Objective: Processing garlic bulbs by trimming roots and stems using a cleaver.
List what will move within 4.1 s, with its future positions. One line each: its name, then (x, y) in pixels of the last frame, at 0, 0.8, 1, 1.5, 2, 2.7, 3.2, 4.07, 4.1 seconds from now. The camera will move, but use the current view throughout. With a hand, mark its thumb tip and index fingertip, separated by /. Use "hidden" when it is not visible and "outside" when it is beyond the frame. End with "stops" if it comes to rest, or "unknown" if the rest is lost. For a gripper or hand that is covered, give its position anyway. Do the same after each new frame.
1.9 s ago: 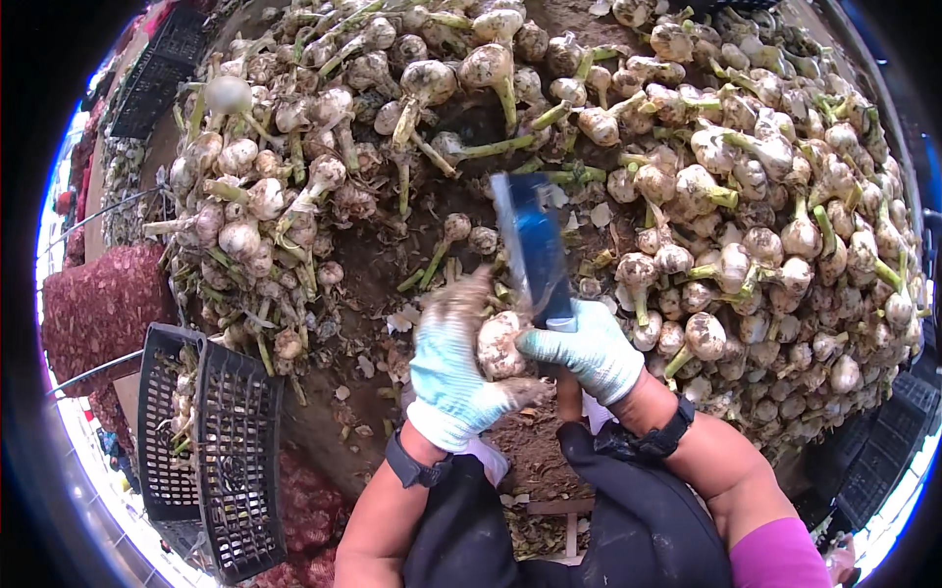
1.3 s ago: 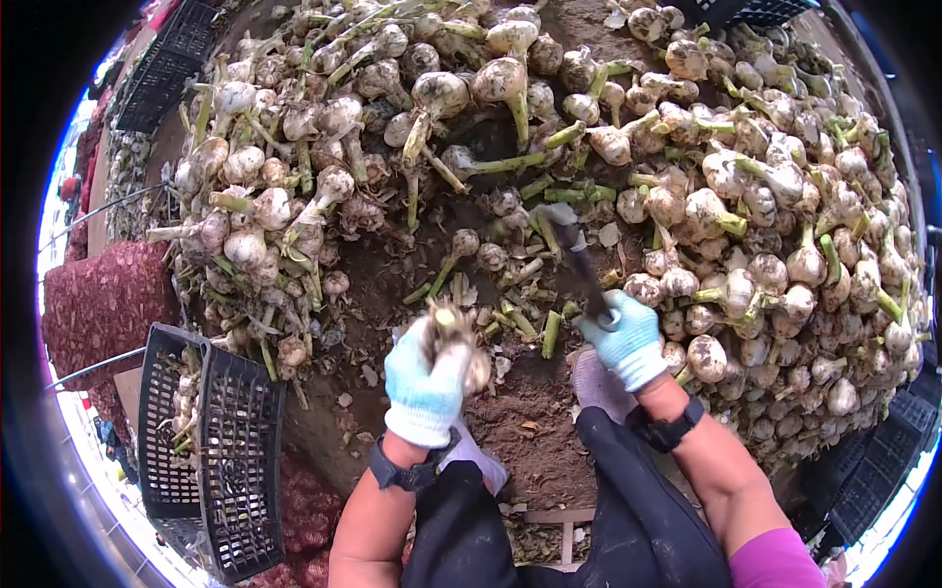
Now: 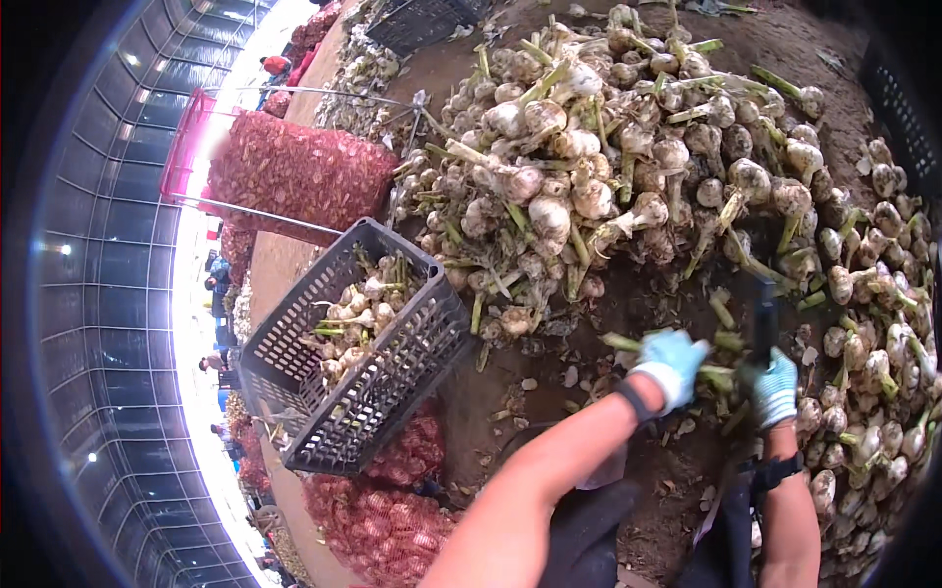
steel cleaver with wooden handle: (764, 323) hidden hidden hidden hidden hidden hidden (882, 168) (879, 159)
left hand: (688, 383)/(693, 356) (381, 498)/(382, 495) (416, 521)/(416, 520) (467, 556)/(469, 542) (498, 508)/(495, 494) (564, 406)/(566, 388) (280, 419)/(223, 390) (779, 237)/(777, 173) (784, 231)/(783, 169)

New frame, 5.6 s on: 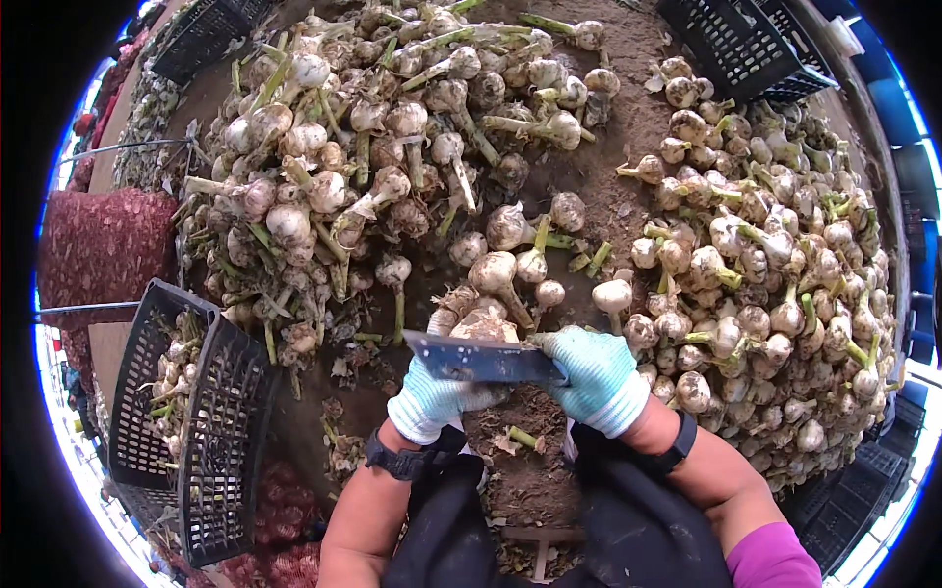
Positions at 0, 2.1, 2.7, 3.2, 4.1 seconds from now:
steel cleaver with wooden handle: (486, 360) (593, 264) (592, 265) (592, 266) (483, 395)
large garlic bulb with pale stem: (483, 332) (520, 353) (641, 290) hidden hidden
large tan garlic bulb: (493, 272) (493, 272) (493, 272) (494, 282) (491, 340)
left hand: (501, 391)/(474, 301) (459, 328)/(482, 299) (540, 294)/(527, 237) (506, 301)/(475, 268) (498, 339)/(498, 320)
right hand: (536, 372)/(546, 352) (548, 365)/(549, 321) (593, 319)/(607, 307) (581, 326)/(597, 314) (545, 374)/(536, 345)

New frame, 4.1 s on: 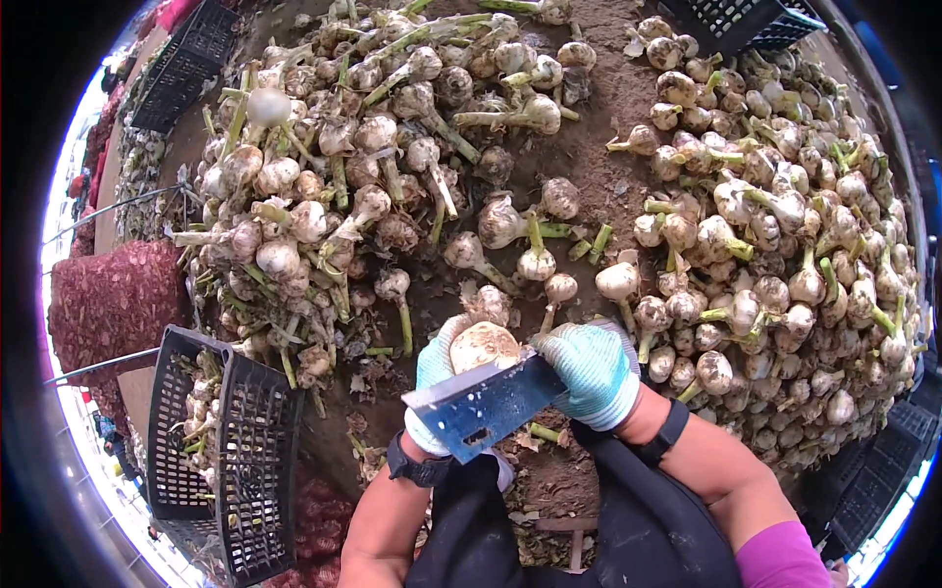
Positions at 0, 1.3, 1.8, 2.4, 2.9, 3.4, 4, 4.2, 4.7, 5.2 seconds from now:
steel cleaver with wooden handle: (489, 403) (586, 250) (488, 324) (479, 411) (533, 255) (529, 277) (593, 237) (529, 282) (468, 404) (538, 250)
large tan garlic bulb: (484, 351) (855, 210) hidden hidden hidden hidden hidden hidden hidden hidden
white garlic bulb with thin stem: (489, 304) (489, 304) (446, 311) (482, 356) (506, 346) (461, 365) hidden hidden hidden hidden
garlic bulb with pale green stem: (464, 250) (464, 250) (464, 250) (464, 250) (464, 250) (464, 250) (469, 254) (490, 294) (478, 342) (505, 346)
left hand: (492, 349)/(494, 327) (477, 280)/(431, 254) (457, 327)/(429, 297) (502, 363)/(484, 332) (517, 356)/(457, 301) (465, 356)/(464, 324) (492, 267)/(448, 255) (507, 308)/(474, 256) (496, 349)/(481, 315) (543, 379)/(493, 303)
right hand: (552, 375)/(537, 348) (578, 316)/(591, 301) (540, 342)/(538, 318) (540, 374)/(525, 349) (520, 355)/(523, 329) (580, 313)/(585, 302) (585, 308)/(597, 293) (583, 320)/(583, 298) (544, 372)/(532, 348) (534, 341)/(533, 330)

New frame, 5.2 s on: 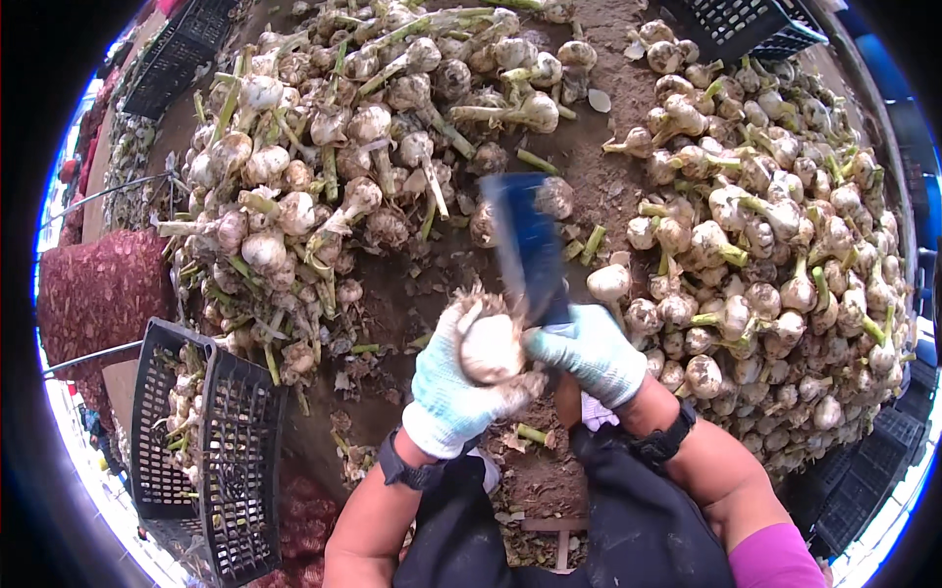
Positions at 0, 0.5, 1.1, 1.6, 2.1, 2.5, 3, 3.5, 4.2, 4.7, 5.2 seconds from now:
steel cleaver with wooden handle: (527, 250) (473, 353) (538, 275) (466, 400) (542, 253) (490, 301) (599, 238) (621, 226) (435, 386) (488, 293) (532, 254)
garlic bulb with pale green stem: (492, 348) (462, 325) hidden hidden hidden hidden hidden hidden hidden hidden hidden
pinkish garlic bulb: hidden hidden (465, 316) (476, 338) (494, 356) (488, 379) (831, 200) hidden hidden hidden hidden
large garlic bulb with thick green stem: (487, 222) (487, 222) (487, 222) (487, 222) (487, 222) (487, 222) (485, 218) (482, 215) (455, 330) (477, 399) (501, 350)
left hand: (531, 382)/(480, 303) (473, 350)/(473, 333) (479, 338)/(447, 300) (483, 341)/(469, 304) (530, 398)/(487, 313) (492, 353)/(492, 339) (517, 227)/(509, 187) (499, 237)/(459, 207) (439, 314)/(459, 301) (505, 403)/(491, 350) (483, 341)/(468, 299)
right hand: (522, 344)/(520, 332) (555, 340)/(542, 321) (562, 332)/(573, 316) (540, 378)/(534, 354) (529, 340)/(528, 335) (537, 362)/(534, 325) (592, 304)/(605, 292) (604, 286)/(616, 279) (528, 372)/(513, 341) (554, 334)/(552, 315) (521, 364)/(519, 323)

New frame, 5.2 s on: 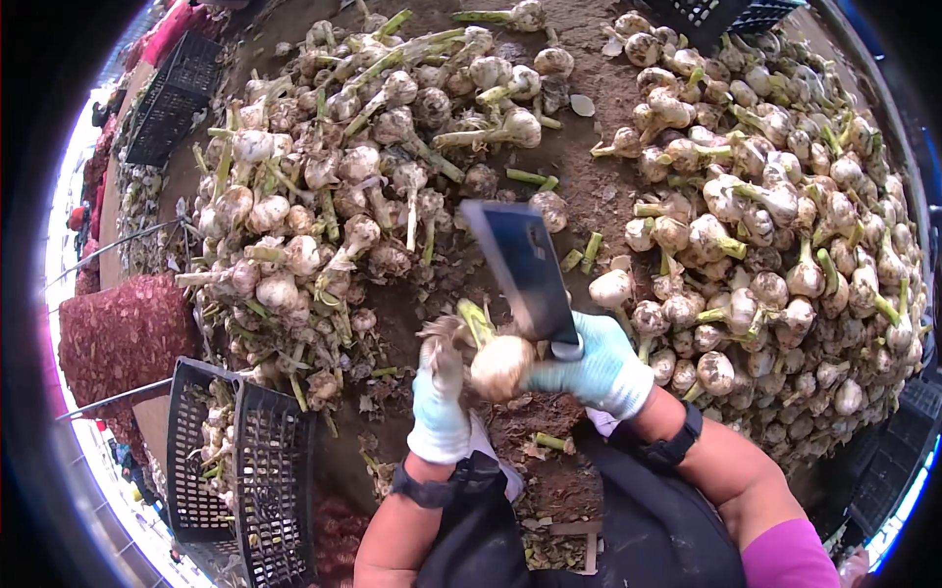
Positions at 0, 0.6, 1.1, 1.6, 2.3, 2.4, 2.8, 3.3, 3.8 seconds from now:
steel cleaver with wooden handle: (523, 273) (605, 237) (536, 282) (477, 392) (474, 375) (518, 358) (631, 234) (608, 255) (582, 238)
large garlic bulb with thick green stem: (502, 367) (553, 290) hidden hidden hidden hidden hidden hidden hidden
white garlic bulb with green stem: hidden hidden (499, 294) (475, 343) (483, 357) (488, 364) (826, 95) hidden hidden
small garlic bulb with dry stem: (553, 299) (553, 299) (553, 299) (553, 299) (553, 299) (553, 299) (494, 320) (412, 347) hidden
left hand: (483, 361)/(468, 321) (478, 284)/(480, 250) (505, 317)/(487, 280) (480, 356)/(474, 320) (496, 402)/(526, 380) (501, 394)/(523, 380) (569, 303)/(526, 249) (414, 360)/(393, 318) (370, 287)/(342, 251)
right hand: (520, 381)/(517, 341) (596, 307)/(606, 293) (584, 327)/(588, 307) (553, 368)/(536, 333) (556, 366)/(547, 353) (579, 351)/(572, 337) (611, 304)/(622, 290) (608, 317)/(615, 298) (579, 305)/(596, 292)

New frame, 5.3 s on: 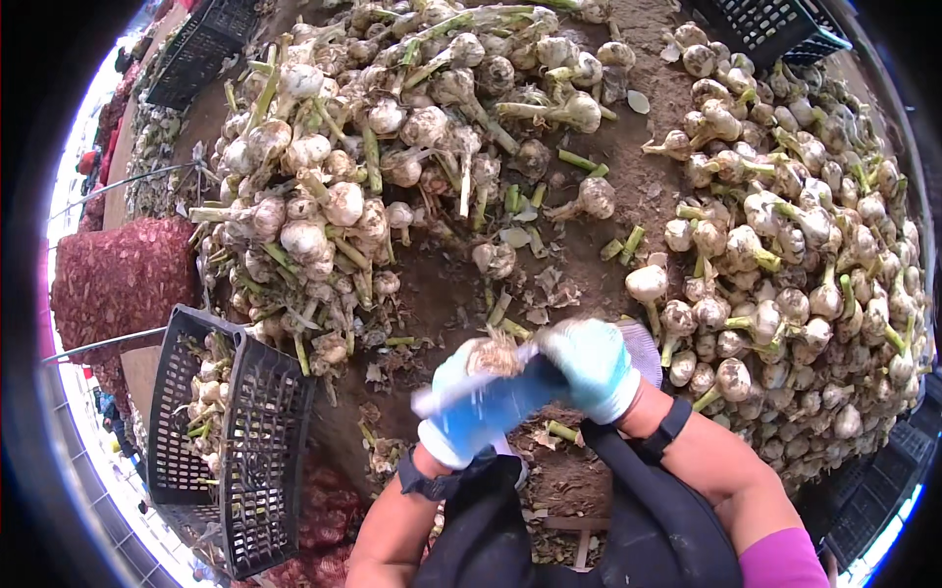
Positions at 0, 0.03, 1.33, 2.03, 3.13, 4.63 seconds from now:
steel cleaver with wooden handle: (493, 404) (497, 323) (623, 243) (614, 247) (623, 257) (485, 414)
garlic bulb with brown roots: (492, 360) (508, 397) (862, 180) hidden hidden hidden
garlic bulb with long green stem: hidden hidden hidden hidden (491, 363) (510, 356)
left hand: (533, 401)/(527, 367) (550, 419)/(545, 384) (500, 285)/(512, 249) (261, 301)/(226, 244) (404, 347)/(368, 348) (513, 362)/(502, 325)
right hand: (571, 335)/(569, 317) (582, 319)/(582, 303) (601, 313)/(616, 307) (597, 314)/(610, 308) (600, 329)/(612, 323) (567, 396)/(554, 366)

